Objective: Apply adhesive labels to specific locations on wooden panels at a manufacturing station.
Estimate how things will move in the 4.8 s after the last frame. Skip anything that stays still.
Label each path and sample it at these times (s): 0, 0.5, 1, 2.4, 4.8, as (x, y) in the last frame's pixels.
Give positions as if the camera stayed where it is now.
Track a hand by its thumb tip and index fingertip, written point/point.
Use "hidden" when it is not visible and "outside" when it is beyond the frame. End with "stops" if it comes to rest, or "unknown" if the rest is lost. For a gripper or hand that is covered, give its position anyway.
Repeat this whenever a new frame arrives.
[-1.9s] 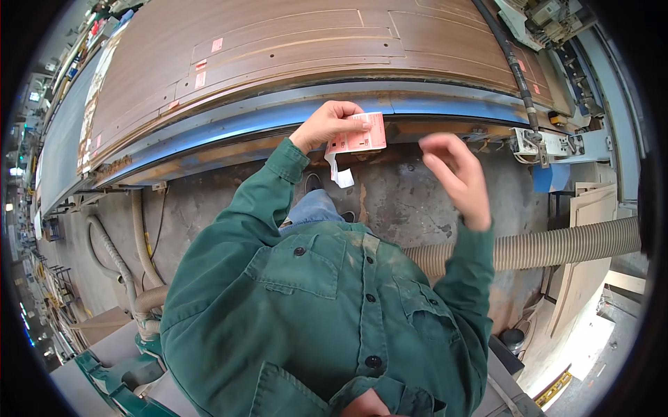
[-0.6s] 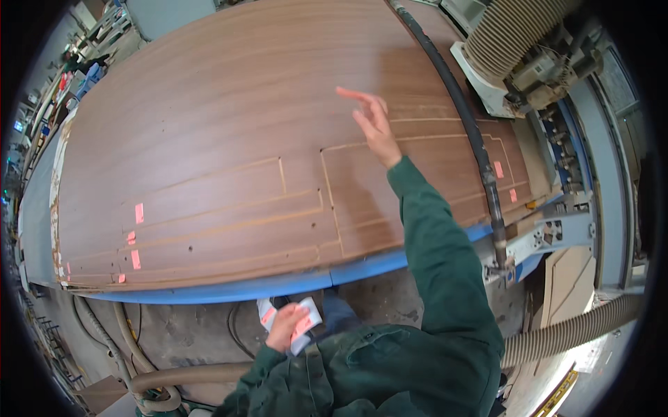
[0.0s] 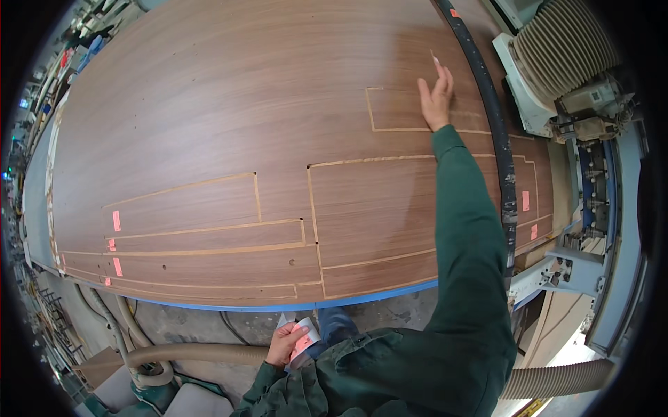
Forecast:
white backing strip with pink labels: (303, 336) (303, 342) (299, 343) (222, 359) (291, 406)
pink adhesive label: (435, 59) (398, 111) (396, 106) hidden (359, 386)
left hand: (305, 329)/(305, 331) (306, 331)/(307, 334) (303, 333)/(302, 335) (185, 366)/(184, 358) unknown
right hand: (422, 79)/(438, 65) (397, 113)/(394, 104) (387, 122)/(391, 101) (334, 351)/(336, 337) outside/(323, 412)

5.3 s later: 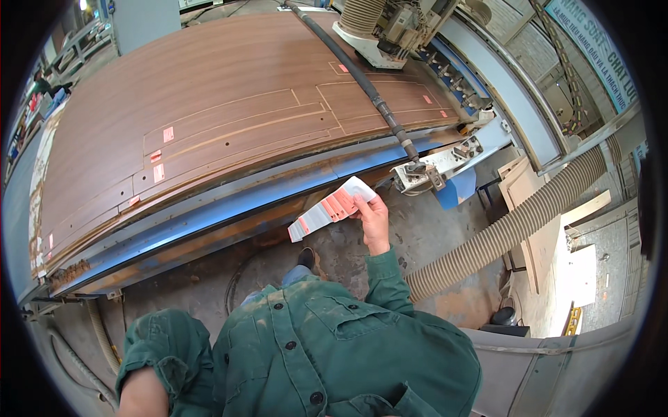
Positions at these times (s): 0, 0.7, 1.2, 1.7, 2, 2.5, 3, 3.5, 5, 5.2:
white backing strip with pink labels: (332, 207) (330, 207) (332, 228) (336, 203) (339, 227) (355, 234) (335, 235) (278, 264) (282, 276) (281, 283)
right hand: (357, 196)/(356, 189) (360, 197)/(357, 191) (365, 208)/(362, 202) (355, 198)/(353, 191) (377, 205)/(373, 200) (388, 209)/(384, 202) (351, 225)/(349, 216) (296, 254)/(294, 243) (309, 259)/(307, 248) (303, 267)/(300, 258)

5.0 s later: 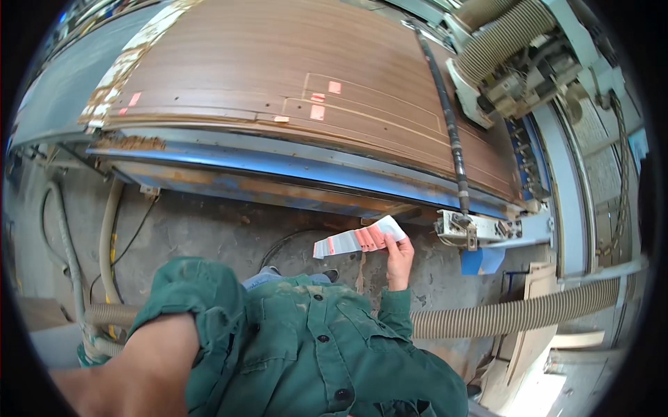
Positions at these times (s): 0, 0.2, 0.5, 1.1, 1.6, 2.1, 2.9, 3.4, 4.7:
white backing strip with pink labels: (360, 240) (362, 242) (347, 251) (343, 258) (338, 245) (332, 242) (305, 258) (304, 256) (305, 264)
right hand: (390, 235)/(390, 228) (386, 238)/(386, 231) (357, 258)/(353, 252) (365, 254)/(364, 250) (370, 242)/(369, 240) (362, 240)/(360, 239) (321, 247)/(321, 245) (321, 244)/(320, 245) (322, 253)/(315, 245)

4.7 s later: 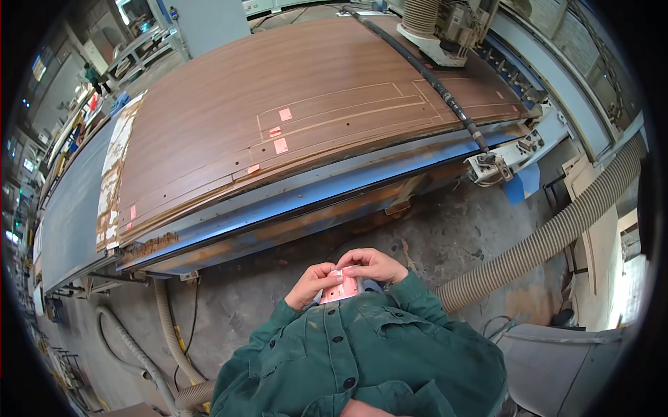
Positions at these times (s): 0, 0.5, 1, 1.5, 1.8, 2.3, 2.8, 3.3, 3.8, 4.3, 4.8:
white backing strip with pink labels: (338, 288) (346, 280) (377, 219) (397, 171) (390, 172) (396, 172) (396, 177) (389, 179) (389, 180) (389, 183) (382, 183)
left hand: (340, 278)/(343, 276) (347, 271)/(349, 271) (375, 215)/(378, 214) (394, 168)/(396, 168) (387, 168)/(388, 169) (396, 169)/(396, 168) (395, 174)/(397, 175) (388, 176)/(390, 177) (388, 177)/(389, 178) (393, 182)/(395, 186) (380, 181)/(382, 181)
right hand: (348, 272)/(339, 267) (359, 266)/(351, 261) (386, 204)/(377, 203) (401, 159)/(392, 159) (396, 148)/(389, 147) (426, 96)/(422, 94) (426, 80)/(426, 76) (424, 79)/(424, 75) (420, 60)/(420, 55) (410, 59)/(412, 50) (422, 52)/(428, 46)

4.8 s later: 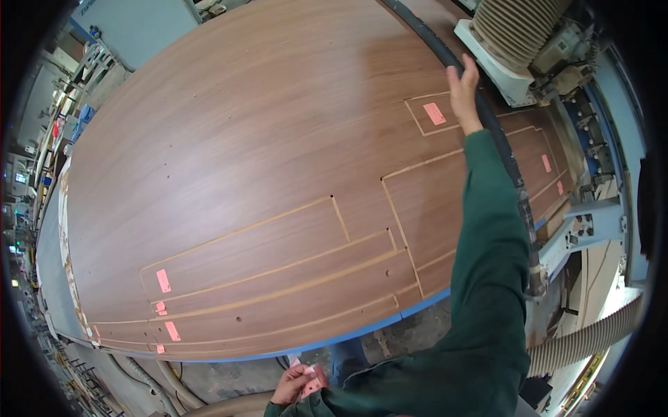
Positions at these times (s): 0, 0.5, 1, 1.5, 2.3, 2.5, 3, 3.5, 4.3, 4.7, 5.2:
white backing strip with pink labels: (312, 381) (298, 398) outside outside outside outside outside outside outside outside outside
left hand: (312, 373)/(314, 374) (303, 391)/(306, 387) outside outside outside outside outside/(236, 413) outside outside outside outside/(217, 416)
right hand: (448, 69)/(464, 55) (307, 394)/(300, 380) outside outside outside outside outside outside outside outside outside

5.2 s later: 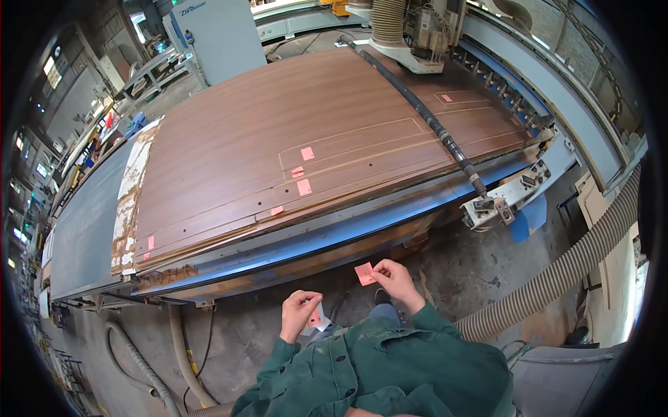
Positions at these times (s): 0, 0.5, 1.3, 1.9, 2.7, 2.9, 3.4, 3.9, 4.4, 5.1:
white backing strip with pink labels: (316, 319) (305, 333) (367, 293) (376, 270) (368, 250) (378, 242) (352, 239) (306, 252) (294, 248) (362, 217)
pink adhesive label: (365, 274) (332, 310) (414, 268) (416, 238) (411, 211) (422, 201) (420, 198) (415, 199) (409, 200) (419, 196)
left hand: (319, 298)/(318, 295) (321, 315)/(318, 309) (411, 273)/(406, 271) (387, 244)/(384, 240) (374, 227)/(371, 227) (389, 215)/(384, 216) (349, 203)/(337, 197) (278, 225)/(270, 217) (282, 219)/(280, 222) (362, 188)/(354, 174)
right hand: (372, 274)/(374, 273) (341, 308)/(342, 307) (424, 267)/(424, 265) (427, 237)/(428, 237) (421, 210)/(422, 207) (431, 199)/(432, 198) (428, 196)/(429, 196) unknown

